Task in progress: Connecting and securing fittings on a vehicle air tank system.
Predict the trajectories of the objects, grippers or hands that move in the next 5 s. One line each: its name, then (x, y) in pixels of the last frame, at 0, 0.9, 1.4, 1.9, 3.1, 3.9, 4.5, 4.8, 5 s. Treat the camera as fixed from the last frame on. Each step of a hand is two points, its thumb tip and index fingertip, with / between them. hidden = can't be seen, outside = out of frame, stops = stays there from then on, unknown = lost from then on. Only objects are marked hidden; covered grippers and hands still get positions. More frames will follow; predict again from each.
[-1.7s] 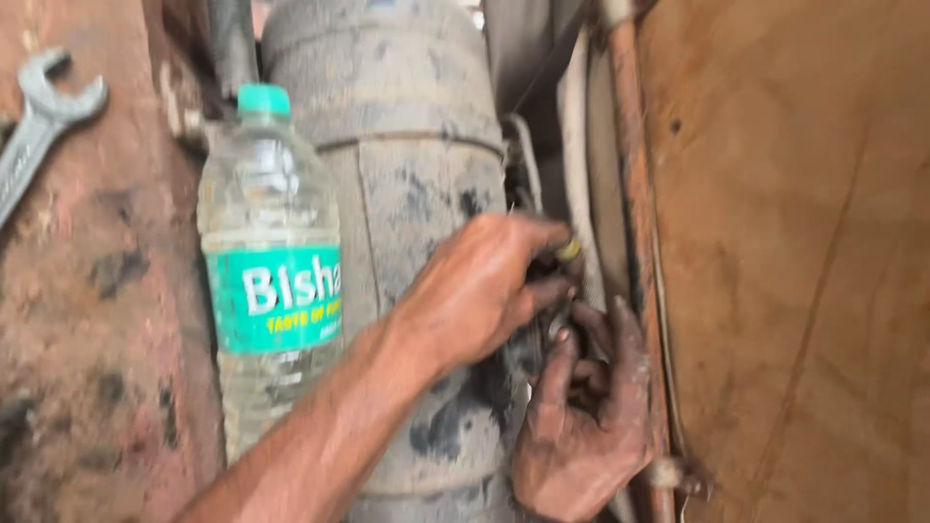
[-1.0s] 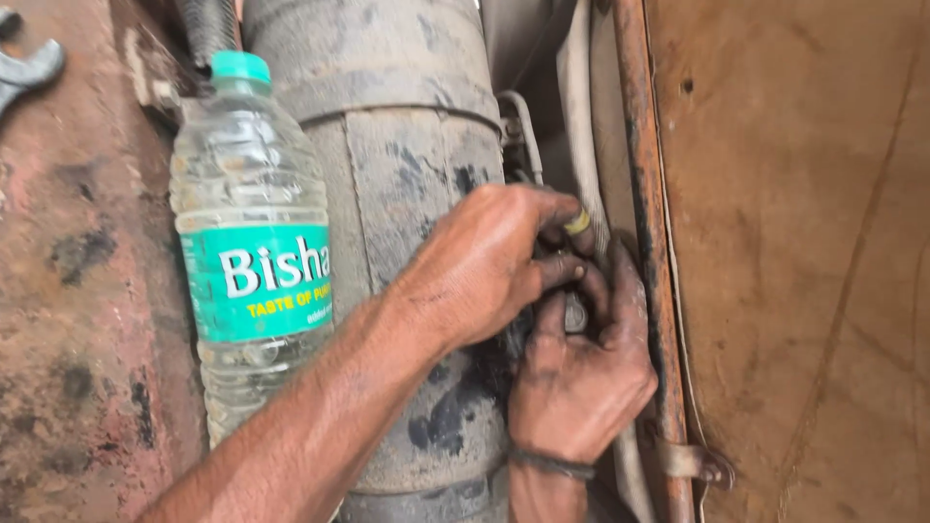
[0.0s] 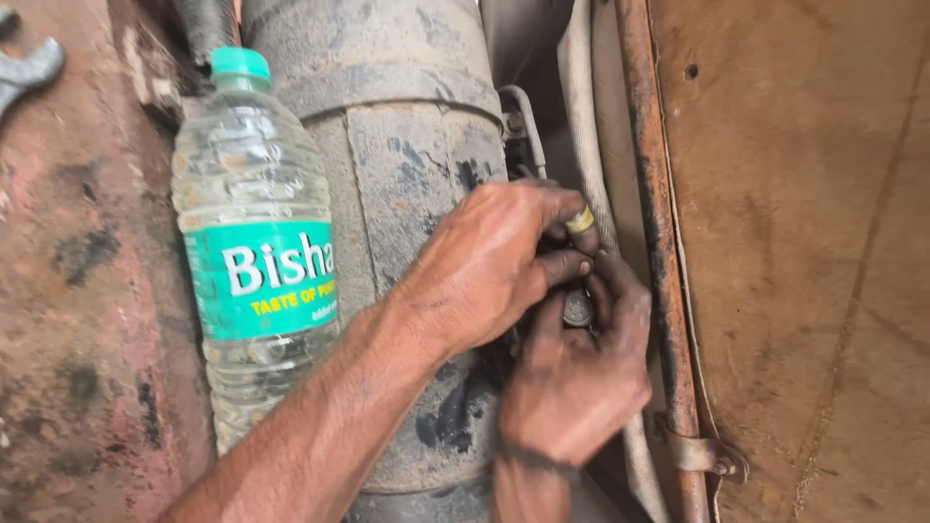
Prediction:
small brass air-line fitting: hidden (571, 261) (579, 270) (589, 281) (571, 276) (577, 291) (583, 221) (580, 227) (577, 231)
left hand: (580, 267)/(580, 239) (576, 278)/(591, 247) (559, 253)/(582, 232) (568, 270)/(579, 249) (519, 280)/(511, 197) (448, 236)/(453, 160) (455, 257)/(400, 183) (650, 360)/(488, 341) (628, 300)/(477, 315)
right hand: (556, 288)/(601, 259) (540, 309)/(604, 267) (549, 274)/(587, 267) (567, 337)/(613, 295) (610, 263)/(564, 275) (580, 286)/(592, 274) (582, 214)/(607, 213) (567, 212)/(589, 219) (563, 221)/(592, 227)

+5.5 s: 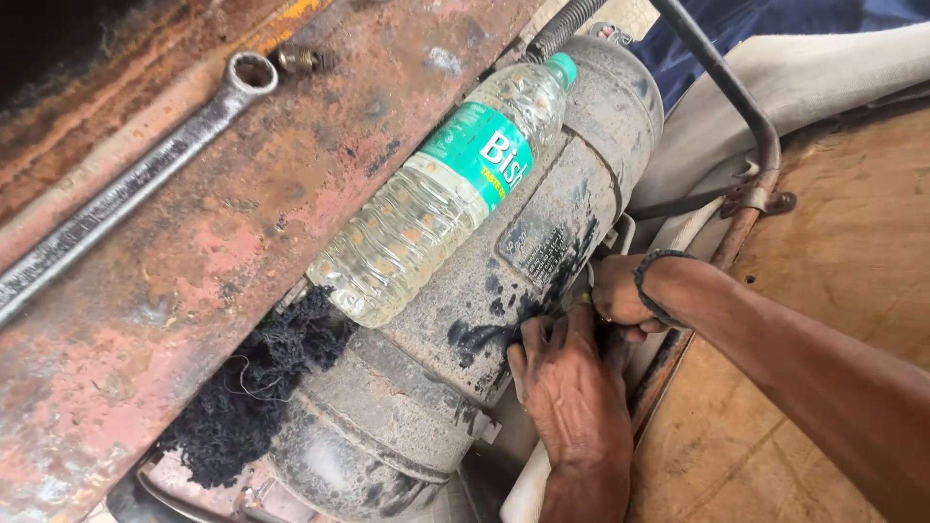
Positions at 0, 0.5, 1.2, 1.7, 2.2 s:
left hand: (618, 335)/(585, 306) (583, 343)/(567, 297) (587, 350)/(548, 299) (598, 342)/(549, 286) (590, 350)/(547, 284)
right hand: (609, 314)/(620, 336) (627, 301)/(609, 301) (599, 321)/(578, 308) (579, 312)/(579, 312) (597, 303)/(602, 314)

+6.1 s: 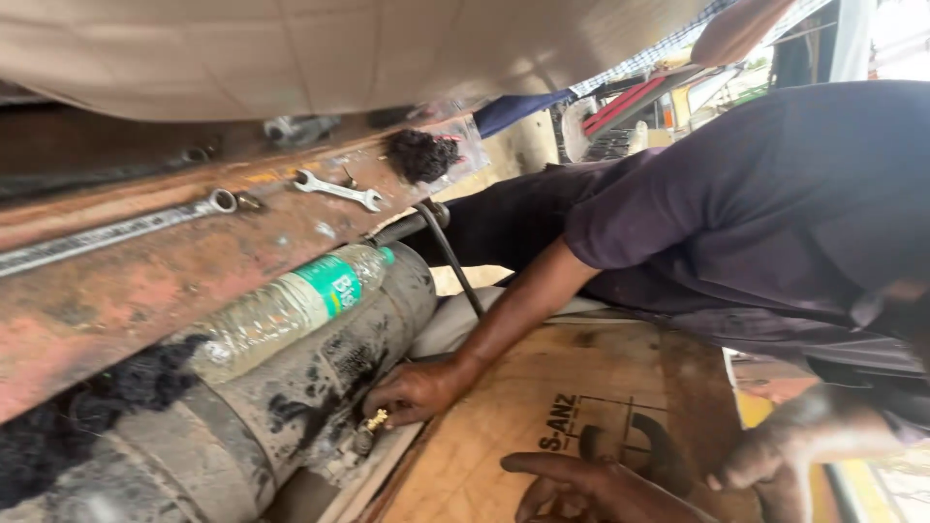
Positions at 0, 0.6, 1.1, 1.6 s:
right hand: outside/(506, 470) outside/(543, 466) (597, 508)/(566, 448) (593, 498)/(568, 440)

